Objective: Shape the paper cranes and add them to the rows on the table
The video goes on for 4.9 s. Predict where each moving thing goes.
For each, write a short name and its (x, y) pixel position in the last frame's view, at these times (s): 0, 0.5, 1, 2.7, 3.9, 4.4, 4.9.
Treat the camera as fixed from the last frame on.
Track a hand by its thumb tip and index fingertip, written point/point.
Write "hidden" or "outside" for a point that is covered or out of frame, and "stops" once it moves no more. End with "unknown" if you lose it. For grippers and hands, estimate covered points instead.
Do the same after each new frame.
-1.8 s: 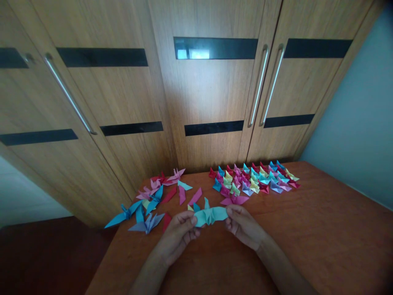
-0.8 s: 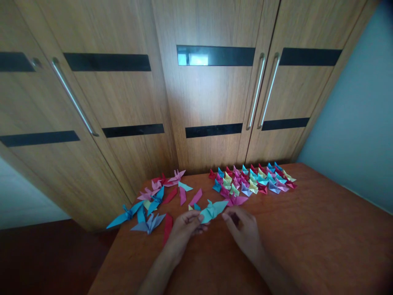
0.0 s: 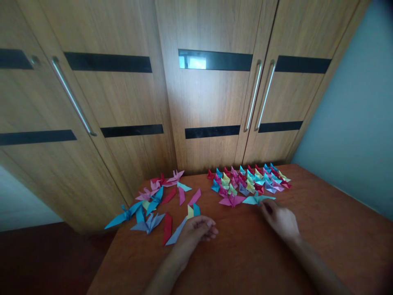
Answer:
pink paper crane: (146, 195) (146, 195) (146, 195) (146, 195) (209, 216) (211, 226) (213, 214)
left hand: (212, 221)/(214, 225) (212, 220)/(214, 226) (212, 220)/(214, 225) (143, 192)/(145, 193) (200, 214)/(203, 205) (209, 221)/(209, 229) (207, 213)/(210, 220)
right hand: (262, 205)/(262, 204) (256, 201)/(256, 201) (255, 203)/(255, 204) (210, 221)/(214, 230) (215, 214)/(212, 220) (214, 219)/(213, 227) (220, 210)/(217, 215)

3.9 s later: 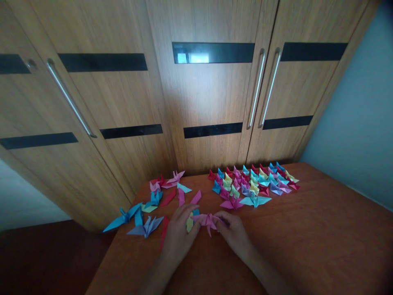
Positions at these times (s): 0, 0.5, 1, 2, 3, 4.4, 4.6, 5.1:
pink paper crane: (208, 221) (210, 232) (211, 219) (211, 220) (211, 214) (289, 205) (284, 205) (278, 198)
left hand: (199, 220)/(201, 209) (208, 228)/(208, 236) (205, 219)/(209, 226) (206, 223)/(206, 226) (199, 217)/(200, 220) (213, 225)/(214, 227) stops
right hand: (214, 219)/(212, 225) (213, 225)/(213, 233) (219, 216)/(217, 221) (221, 216)/(220, 217) (228, 207)/(225, 204) (296, 210)/(298, 210) (290, 209)/(293, 212) (280, 202)/(283, 205)

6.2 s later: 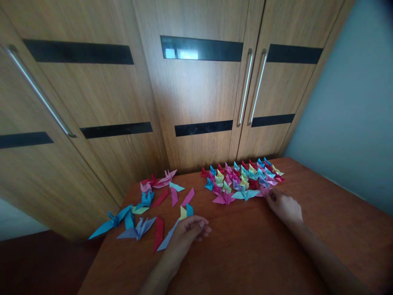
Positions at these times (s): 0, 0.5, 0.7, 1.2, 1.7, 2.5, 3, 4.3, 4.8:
blue paper crane: (147, 199) (147, 199) (147, 199) (147, 199) (152, 203) (186, 208) (207, 218) (205, 212) (205, 213)
left hand: (205, 221)/(208, 224) (203, 219)/(206, 222) (190, 210)/(193, 208) (144, 186)/(143, 186) (154, 197)/(153, 195) (181, 205)/(186, 206) (201, 217)/(202, 209) (197, 213)/(199, 219) (202, 217)/(202, 219)
right hand: (267, 195)/(270, 198) (256, 196)/(256, 197) (219, 208)/(219, 213) (205, 221)/(206, 227) (205, 222)/(205, 229) (208, 211)/(206, 219) (210, 210)/(210, 212) (215, 208)/(216, 214) (211, 213)/(211, 211)

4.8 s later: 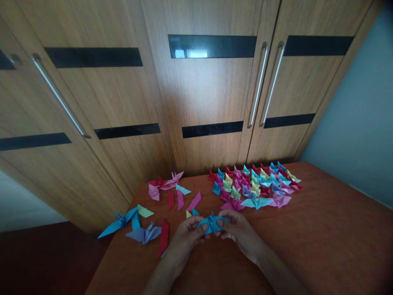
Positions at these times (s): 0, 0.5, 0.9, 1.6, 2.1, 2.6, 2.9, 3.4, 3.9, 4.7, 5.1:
blue paper crane: (212, 224) (213, 222) (213, 219) (215, 217) (294, 196) (300, 200) (299, 197) stops
blue paper crane: (121, 222) (121, 222) (121, 222) (121, 222) (121, 222) (121, 222) (121, 222) (121, 222) (121, 222) (123, 222) (140, 217)
left hand: (208, 225)/(209, 227) (202, 223)/(200, 224) (201, 221)/(202, 225) (208, 223)/(210, 222) (217, 229)/(218, 232) (220, 232)/(222, 236) (219, 231)/(221, 235) (218, 232)/(221, 235) (211, 225)/(213, 226) (124, 216)/(115, 210) (145, 217)/(140, 209)
right hand: (219, 222)/(218, 220) (227, 217)/(225, 214) (231, 210)/(230, 215) (220, 222)/(220, 224) (297, 202)/(301, 208) (306, 205)/(309, 206) (301, 201)/(304, 201) (299, 200)/(302, 200) (243, 208)/(240, 209) (218, 228)/(216, 233) (217, 228)/(215, 234)

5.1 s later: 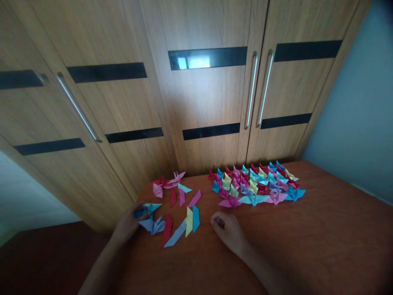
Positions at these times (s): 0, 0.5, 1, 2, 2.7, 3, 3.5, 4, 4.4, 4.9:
blue paper crane: (145, 211) (160, 199) (211, 222) (210, 221) (212, 222) (209, 222) (209, 220) (210, 217) (212, 214) (212, 213)
left hand: (150, 211)/(145, 205) (167, 201)/(161, 190) (217, 236)/(215, 211) (205, 218)/(209, 227) (209, 224)/(210, 225) (208, 221)/(208, 226) (205, 221)/(206, 220) (201, 220)/(201, 220) (201, 218)/(204, 218) (206, 217)/(208, 216)
right hand: (214, 221)/(213, 227) (214, 216)/(212, 222) (215, 218)/(213, 220) (218, 215)/(214, 221) (217, 216)/(218, 218) (213, 222)/(214, 221) (217, 222)/(216, 219) (224, 210)/(223, 214) (226, 206)/(223, 205) (216, 220)/(215, 219)

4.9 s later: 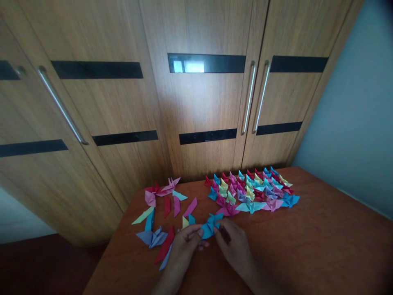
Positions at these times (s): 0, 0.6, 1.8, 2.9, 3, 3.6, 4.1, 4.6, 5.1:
blue paper crane: (211, 225) (316, 198) (306, 198) stops
pink paper crane: (150, 198) (150, 198) (150, 198) (149, 199) (150, 200) (177, 207) (206, 224) (204, 229) (205, 234)
left hand: (205, 230)/(206, 227) (212, 238)/(214, 241) (211, 240)/(214, 242) (147, 198)/(146, 197) (149, 200)/(148, 200) (172, 210)/(174, 206) (188, 221)/(186, 207) (190, 223)/(193, 217) (202, 230)/(207, 236)
right hand: (215, 232)/(214, 230) (318, 205)/(322, 210) (312, 203)/(315, 201) (210, 232)/(207, 236) (210, 231)/(208, 234) (210, 227)/(206, 233) (211, 225)/(209, 232) (211, 226)/(209, 237) (209, 228)/(208, 235)

